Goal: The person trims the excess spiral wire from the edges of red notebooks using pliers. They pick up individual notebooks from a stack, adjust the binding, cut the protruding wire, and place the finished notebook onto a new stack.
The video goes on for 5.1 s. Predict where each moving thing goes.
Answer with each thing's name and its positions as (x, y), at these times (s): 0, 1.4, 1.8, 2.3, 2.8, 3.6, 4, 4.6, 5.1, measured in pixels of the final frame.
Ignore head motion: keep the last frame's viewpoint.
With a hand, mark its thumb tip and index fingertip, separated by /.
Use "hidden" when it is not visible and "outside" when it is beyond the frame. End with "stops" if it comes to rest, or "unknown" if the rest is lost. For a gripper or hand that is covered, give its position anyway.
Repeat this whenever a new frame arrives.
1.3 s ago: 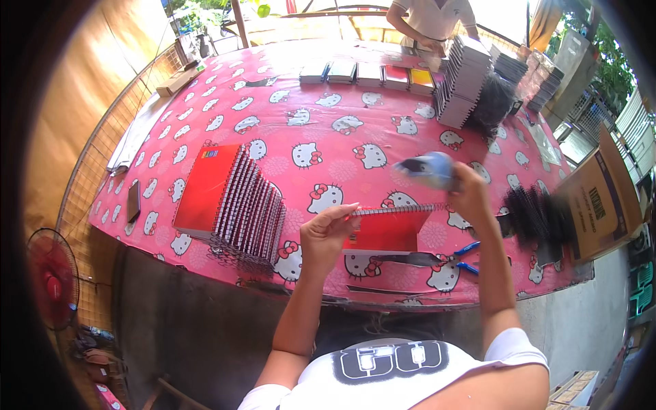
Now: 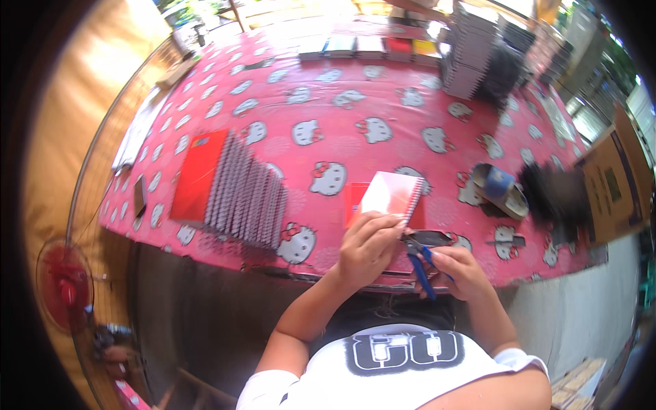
blue and white slipper: (499, 191) (499, 191) (499, 191) (499, 191) (499, 191) (499, 191) (497, 183) (500, 177) (428, 170)
blue-handled pliers: (421, 261) (481, 235) stops
red notebook: (390, 201) (194, 171) stops
red notebook: (355, 201) (391, 200) (387, 196) (383, 201) (382, 198) (376, 204) (381, 201) (392, 202) (391, 207)
black spiral coil: hidden hidden hidden (447, 200) (439, 201) (418, 204) (433, 205) (445, 205) (419, 199)
left hand: (396, 227)/(395, 226) (391, 205)/(387, 187) (396, 201)/(391, 192) (406, 207)/(395, 197) (402, 208)/(396, 194) (397, 210)/(395, 198) (399, 209)/(397, 192) (413, 206)/(396, 191) (385, 196)/(370, 180)
right hand: (435, 259)/(416, 257) (398, 214)/(409, 197) (523, 184)/(529, 182) (439, 204)/(439, 190) (423, 207)/(429, 190) (412, 202)/(417, 200) (503, 194)/(514, 186) (464, 184)/(462, 151) (434, 182)/(430, 151)

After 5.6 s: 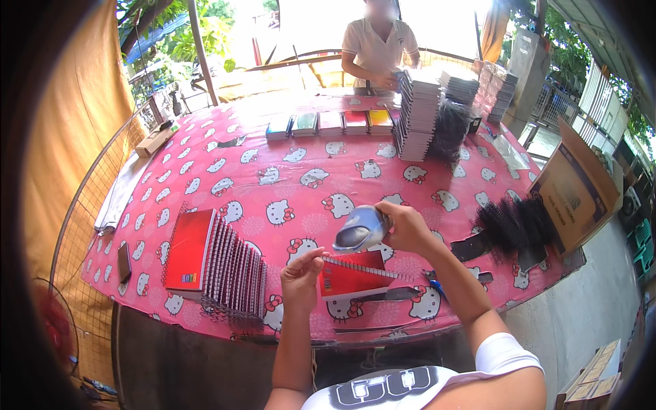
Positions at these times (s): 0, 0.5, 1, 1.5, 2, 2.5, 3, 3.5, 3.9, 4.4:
blue and white slipper: (361, 231) (462, 224) (460, 234) stops
blue-handled pliers: (435, 283) (435, 283) (426, 286) (393, 295) (436, 273) (448, 272) stops
red notebook: (354, 279) (362, 277) (354, 263) (353, 263) (354, 258) (217, 232) (188, 252) stops
red notebook: (367, 259) (367, 259) (367, 259) (367, 259) (367, 259) (367, 259) (367, 259) (347, 268) (337, 276) (358, 272)
black spiral coil: (367, 270) (368, 261) (369, 264) (368, 262) (362, 257) (268, 242) hidden hidden hidden hidden
left hand: (321, 262)/(319, 250) (332, 262)/(324, 253) (370, 291)/(363, 282) (366, 289)/(362, 282) (352, 280)/(351, 277) (158, 330)/(135, 301) (140, 300)/(138, 281) (268, 305)/(258, 279) (292, 279)/(292, 265) (336, 271)/(328, 246)
right hand: (380, 245)/(372, 220) (466, 246)/(474, 235) (424, 299)/(425, 278) (395, 308)/(396, 284) (437, 281)/(442, 265) (238, 191)/(234, 170) (231, 236)/(229, 203) (337, 296)/(324, 291) (340, 272)/(321, 256) (376, 277)/(380, 257)

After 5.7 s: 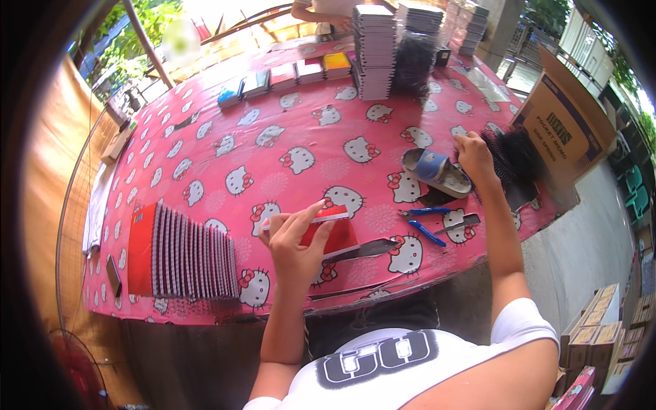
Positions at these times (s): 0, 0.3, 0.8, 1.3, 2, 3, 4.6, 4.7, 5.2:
blue and white slipper: (436, 171) (436, 171) (436, 171) (436, 171) (432, 167) (390, 172) (453, 175) stops
blue-handled pliers: (422, 221) (422, 221) (422, 221) (422, 221) (422, 221) (422, 221) (354, 255) (352, 257) (413, 211)
red notebook: (316, 221) (318, 224) (318, 226) (321, 228) (324, 228) (335, 230) (316, 223) (318, 221) (153, 256)
black spiral coil: hidden (373, 209) (356, 216) (349, 220) (370, 218) (348, 218) (330, 222) (331, 221) (115, 243)
left hand: (333, 224)/(324, 211) (339, 224)/(327, 216) (336, 228)/(331, 216) (336, 229)/(331, 218) (335, 230)/(326, 213) (323, 226)/(298, 209) (329, 250)/(320, 240) (327, 249)/(320, 238) (131, 288)/(135, 299)
right hand: (457, 145)/(453, 140) (361, 218)/(357, 204) (349, 227)/(353, 208) (345, 221)/(349, 218) (444, 189)/(455, 173) (370, 190)/(361, 169) (361, 269)/(359, 237) (360, 267)/(359, 238) (412, 223)/(415, 203)

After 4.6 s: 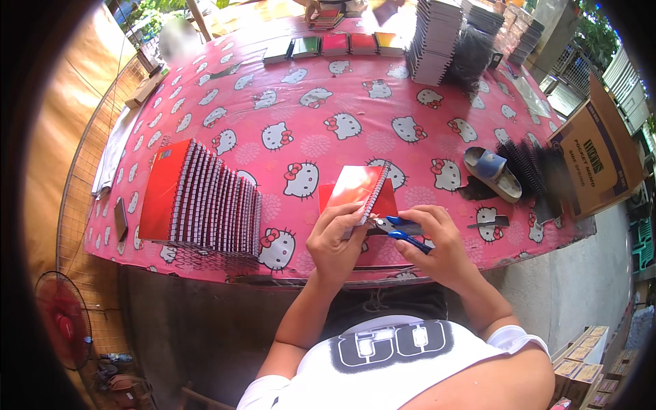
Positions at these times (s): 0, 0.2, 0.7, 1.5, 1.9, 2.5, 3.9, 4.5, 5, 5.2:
blue-handled pliers: (400, 230) (398, 231) (453, 199) (460, 208) stops
red notebook: (356, 192) (358, 190) (191, 191) (160, 191) stops
red notebook: (384, 202) (384, 202) (384, 202) (349, 201) (343, 213) (364, 204) (365, 194) stops
black spiral coil: (375, 193) (376, 191) (134, 175) hidden hidden hidden hidden hidden hidden hidden
black spiral coil: hidden hidden hidden hidden hidden hidden (427, 191) (405, 191) (397, 192) (390, 193)
left hand: (367, 222)/(363, 209) (366, 220)/(363, 207) (144, 230)/(146, 245) (120, 334)/(97, 308) (279, 215)/(271, 194) (336, 207)/(333, 181) (380, 194)/(374, 188) (377, 197)/(370, 187) stops
right hand: (398, 247)/(403, 213) (398, 244)/(403, 215) (447, 212)/(453, 193) (332, 226)/(329, 221) (336, 204)/(326, 199) (372, 205)/(381, 189) (412, 196)/(411, 179) (399, 194)/(401, 184) (391, 194)/(397, 190) (391, 191)/(395, 188)

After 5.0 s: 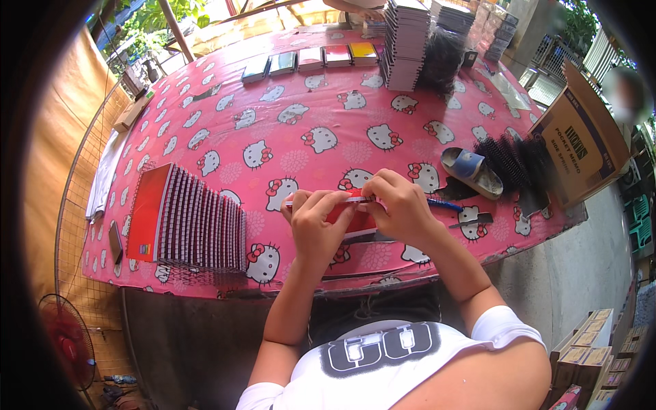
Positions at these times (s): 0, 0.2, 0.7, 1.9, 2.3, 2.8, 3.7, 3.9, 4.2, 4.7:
blue and white slipper: (472, 172) (472, 172) (469, 168) (368, 167) (368, 140) (461, 162) stops
blue-handled pliers: (444, 206) (444, 206) (444, 206) (444, 206) (444, 206) (425, 209) (439, 211) stops
red notebook: (333, 204) (336, 206) (342, 206) (334, 212) (336, 211) (335, 202) (325, 203) (277, 210) (143, 222) (148, 212)
black spiral coil: (371, 200) (364, 201) (386, 205) (353, 196) (344, 189) (355, 206) (346, 199) hidden hidden hidden
left hand: (352, 208)/(346, 198) (351, 207)/(345, 198) (352, 211)/(344, 202) (327, 199)/(314, 186) (309, 208)/(299, 187) (356, 229)/(348, 222) (341, 219)/(338, 212) (313, 234)/(303, 215) (104, 264)/(116, 227) (114, 323)/(108, 303)
right hand: (366, 202)/(371, 198) (366, 199)/(369, 196) (476, 194)/(490, 179) (373, 170)/(367, 153) (393, 147)/(389, 131) (424, 219)/(436, 194) (414, 212)/(418, 182) (327, 210)/(286, 192) (164, 175)/(170, 153) (254, 199)/(243, 183)

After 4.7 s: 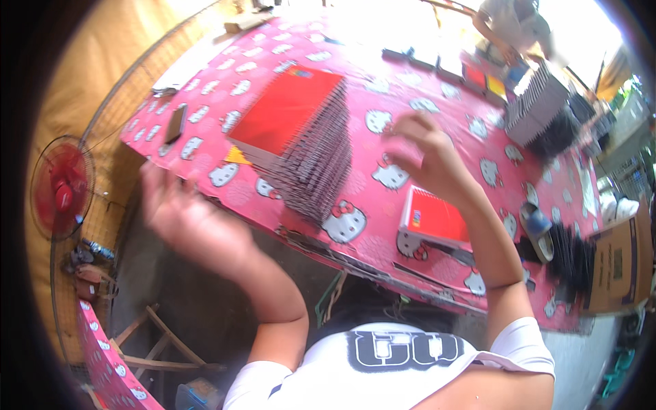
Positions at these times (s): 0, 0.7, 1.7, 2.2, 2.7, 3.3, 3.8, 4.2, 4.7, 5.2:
black spiral coil: hidden hidden hidden hidden hidden (520, 224) (489, 233) (483, 231) (473, 227) (482, 239)
left hand: (155, 200)/(156, 172) (384, 210)/(391, 195) (416, 207)/(441, 185) (442, 220)/(450, 204) (453, 223)/(456, 213) (457, 222)/(457, 210) (462, 222)/(459, 211) (452, 224)/(451, 211) (450, 224)/(449, 213) (456, 228)/(456, 215)
right hand: (390, 162)/(386, 141) (412, 228)/(403, 218) (469, 231)/(480, 215) (441, 235)/(452, 223) (541, 234)/(548, 229) (511, 229)/(515, 216) (477, 235)/(476, 224) (470, 230)/(480, 220) (465, 224)/(475, 222) (531, 247)/(543, 240)

